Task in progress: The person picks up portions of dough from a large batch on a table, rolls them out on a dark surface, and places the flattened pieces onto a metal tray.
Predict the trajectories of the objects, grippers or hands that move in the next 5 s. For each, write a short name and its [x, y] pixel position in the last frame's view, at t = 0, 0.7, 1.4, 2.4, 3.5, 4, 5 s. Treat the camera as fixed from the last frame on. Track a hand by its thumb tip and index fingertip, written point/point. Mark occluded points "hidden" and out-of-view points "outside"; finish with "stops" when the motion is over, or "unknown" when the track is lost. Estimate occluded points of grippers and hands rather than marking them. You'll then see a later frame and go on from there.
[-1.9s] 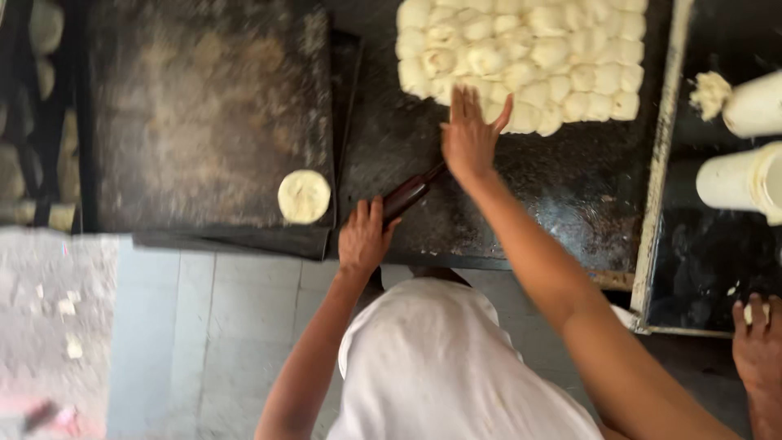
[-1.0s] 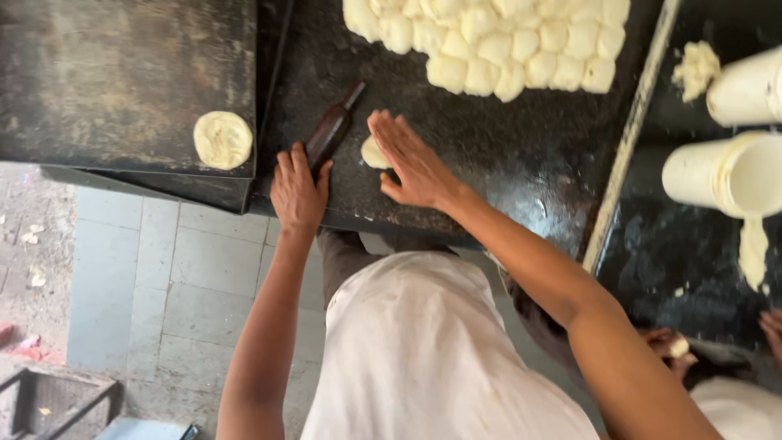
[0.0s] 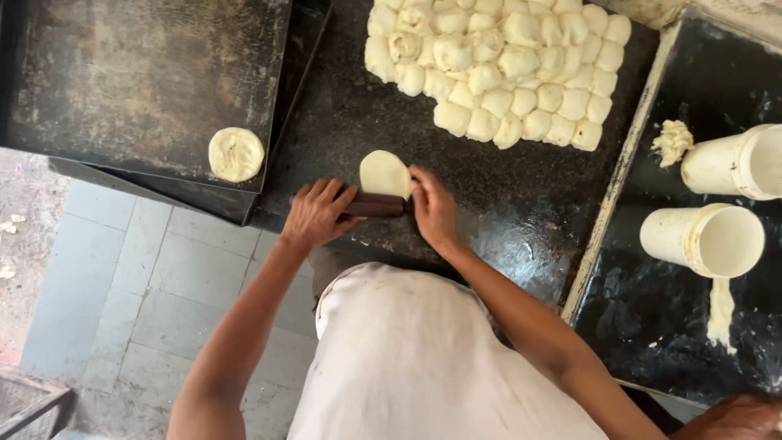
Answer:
dark wooden rolling pin: [371, 205] [321, 175] [347, 176] [359, 160] [379, 152] [333, 149] [335, 166]
pale dough piece: [385, 177] [204, 83] [245, 81] stops
pale dough piece: hidden hidden [454, 119] [415, 128] [392, 180] [390, 169] [250, 22]
left hand: [363, 208]/[350, 176] [323, 192]/[303, 164] [341, 191]/[322, 165] [359, 182]/[331, 162] [382, 156]/[353, 152] [341, 174]/[312, 158] [336, 184]/[319, 159]
right hand: [410, 162]/[415, 149] [232, 104]/[227, 89] [457, 125]/[453, 108] [421, 150]/[401, 133] [409, 111]/[410, 109] [394, 165]/[397, 153] [329, 92]/[330, 67]

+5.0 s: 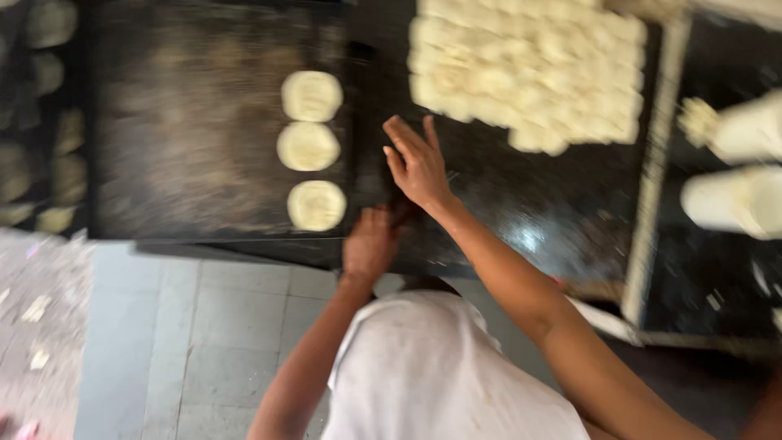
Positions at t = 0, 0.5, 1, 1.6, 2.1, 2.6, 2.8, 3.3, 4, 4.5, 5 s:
dark wooden rolling pin: [398, 210] [405, 185] [408, 185] [441, 205] [419, 209] [412, 196] [409, 189] [412, 210] [417, 192] [422, 185] [450, 186]
pale dough piece: hidden [481, 194] [462, 198] [457, 198] [457, 198] [340, 49] [315, 14] [335, 51] stops
pale dough piece: hidden [556, 142] [556, 142] [556, 142] [556, 142] [556, 142] [556, 142] [554, 160] [462, 179] [465, 214] [460, 212]
left hand: [402, 228]/[382, 206] [408, 209]/[381, 196] [407, 208]/[381, 190] [439, 208]/[410, 190] [425, 231]/[403, 216] [412, 215]/[387, 196] [411, 214]/[387, 193] [414, 227]/[386, 210] [421, 210]/[389, 198] [424, 204]/[398, 188] [451, 206]/[422, 187]
right hand: [393, 143]/[393, 122] [490, 207]/[488, 182] [458, 206]/[453, 173] [464, 154]/[462, 148] [474, 195]/[482, 176] [361, 53]/[357, 55] [333, 23]/[325, 13] [553, 161]/[566, 139] [466, 188]/[456, 174] [447, 237]/[450, 201] [476, 164]/[475, 158]

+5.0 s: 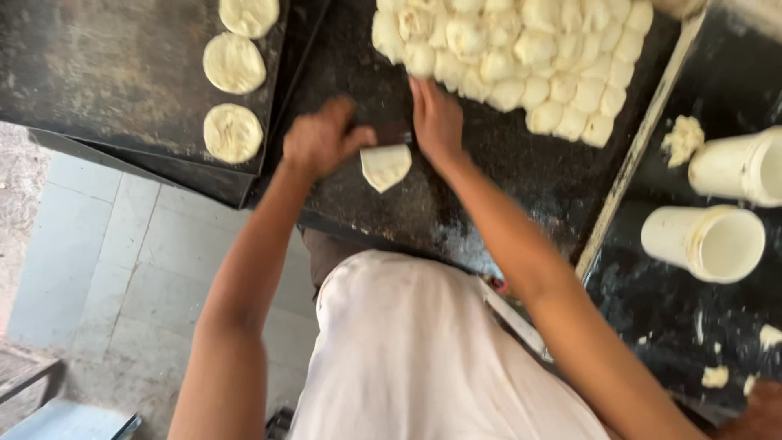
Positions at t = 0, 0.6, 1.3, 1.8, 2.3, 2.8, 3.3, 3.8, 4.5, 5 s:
dark wooden rolling pin: [379, 136] [335, 143] [362, 149] [355, 147] [355, 150] [355, 139] [351, 138] [365, 137] [358, 169] [337, 156]
pale dough piece: [386, 166] [363, 184] [196, 123] stops
pale dough piece: hidden hidden hidden [432, 98] [432, 130] [414, 130] [399, 154] [390, 161] [390, 161] [261, 104]
left hand: [374, 156]/[350, 131] [330, 172]/[307, 149] [341, 177]/[333, 150] [353, 170]/[329, 145] [353, 170]/[323, 149] [355, 168]/[323, 148] [353, 166]/[320, 146] [369, 158]/[341, 140] [355, 190]/[336, 162] [340, 178]/[318, 152]
right hand: [409, 116]/[410, 109] [338, 169]/[338, 164] [235, 135]/[228, 119] [442, 117]/[430, 99] [427, 146]/[417, 125] [420, 149]/[414, 123] [413, 154]/[403, 123] [402, 167]/[399, 148] [414, 154]/[423, 135] [271, 96]/[270, 95]

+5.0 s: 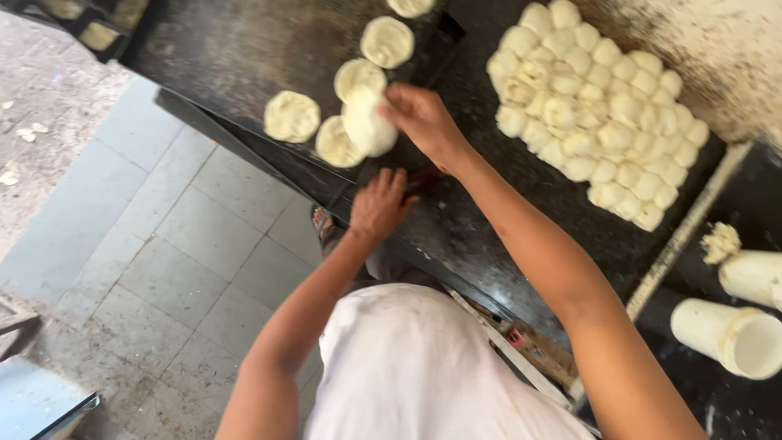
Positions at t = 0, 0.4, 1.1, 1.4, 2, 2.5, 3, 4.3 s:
dark wooden rolling pin: [415, 181] [426, 188] [443, 172] [444, 175] [439, 182] [436, 176] [449, 177] [436, 186]
pale dough piece: [369, 122] [315, 60] [320, 84] stops
pale dough piece: hidden hidden [520, 179] [501, 179] [489, 188] [475, 191] [467, 209] [363, 73]
left hand: [413, 201]/[399, 174] [421, 206]/[415, 181] [433, 195]/[415, 170] [435, 199]/[416, 175] [430, 201]/[412, 175] [431, 200]/[411, 176] [449, 192]/[433, 168] [428, 208]/[416, 178]
right hand: [384, 119]/[381, 117] [328, 82]/[323, 71] [515, 206]/[515, 192] [505, 194]/[507, 173] [495, 194]/[490, 178] [484, 202]/[474, 179] [473, 206]/[477, 198] [390, 72]/[379, 78]

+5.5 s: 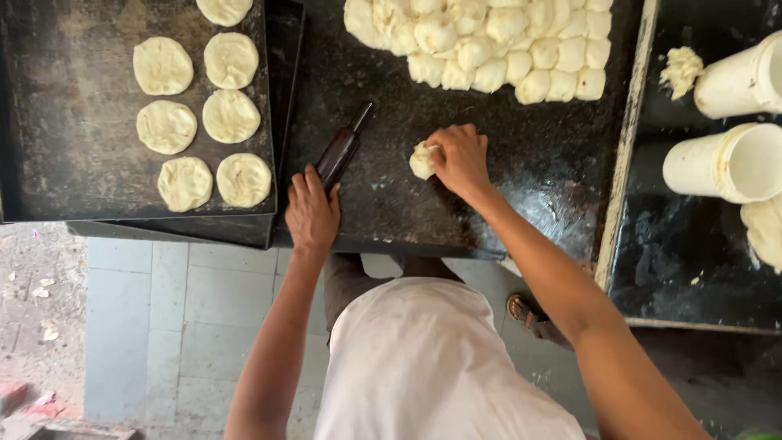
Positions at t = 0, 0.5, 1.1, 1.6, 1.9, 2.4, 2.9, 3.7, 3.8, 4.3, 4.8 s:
dark wooden rolling pin: [336, 156] [337, 150] [342, 168] [396, 166] [393, 151] [324, 151] [347, 159] [343, 170] [344, 163] [340, 166] [348, 169]
pale dough piece: [425, 159] [417, 168] [407, 180] [413, 170] [413, 170] [382, 172] outside [171, 22] stops
pale dough piece: hidden hidden hidden hidden hidden hidden hidden [426, 35] [433, 74] [403, 129] [403, 186]
left hand: [337, 182]/[307, 163] [339, 185]/[309, 168] [346, 192]/[315, 175] [394, 184]/[364, 167] [396, 144]/[363, 135] [335, 176]/[304, 165] [350, 178]/[326, 153] [344, 188]/[316, 170] [344, 185]/[315, 169] [345, 184]/[313, 172] [351, 175]/[319, 163]
right hand: [436, 155]/[433, 138] [414, 171]/[397, 157] [406, 201]/[403, 151] [419, 131]/[414, 117] [420, 113]/[418, 107] [385, 165]/[388, 155] outside [442, 46]/[423, 22] [440, 93]/[431, 68] [407, 146]/[398, 129] [376, 217]/[382, 168]

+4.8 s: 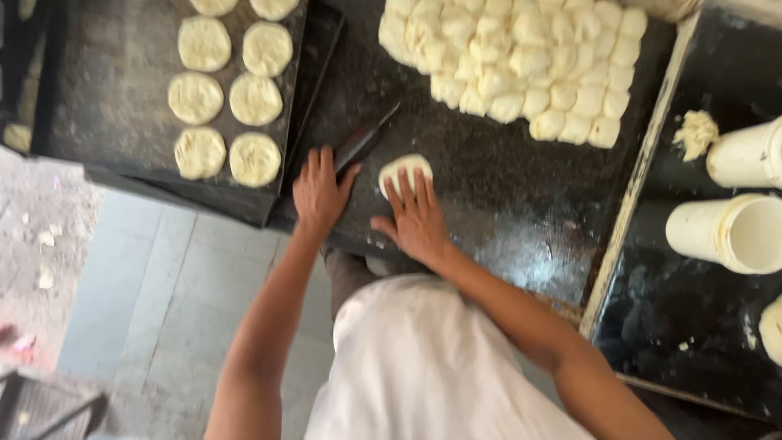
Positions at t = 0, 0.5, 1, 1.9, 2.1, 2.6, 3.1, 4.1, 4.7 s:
dark wooden rolling pin: [353, 149] [381, 141] [333, 144] [369, 155] [345, 140] [337, 134] [333, 126] [373, 140] [331, 155]
pale dough piece: [406, 176] [394, 170] [392, 164] [110, 126] stops
pale dough piece: hidden hidden hidden hidden hidden [453, 37] [401, 98] [386, 171] [381, 172]
left hand: [355, 156]/[324, 138] [377, 145]/[348, 136] [341, 164]/[313, 155] [353, 185]/[352, 168] [338, 169]/[316, 146] [335, 160]/[305, 139] [337, 154]/[305, 136] [373, 152]/[343, 130] [333, 173]/[307, 157]
right hand: [373, 203]/[387, 154] [406, 102]/[411, 107] [385, 152]/[389, 142] [217, 136]/[210, 123] [375, 88]/[382, 72] [440, 52]/[434, 38] [402, 121]/[394, 100] [401, 105]/[402, 100] [355, 156]/[359, 150]

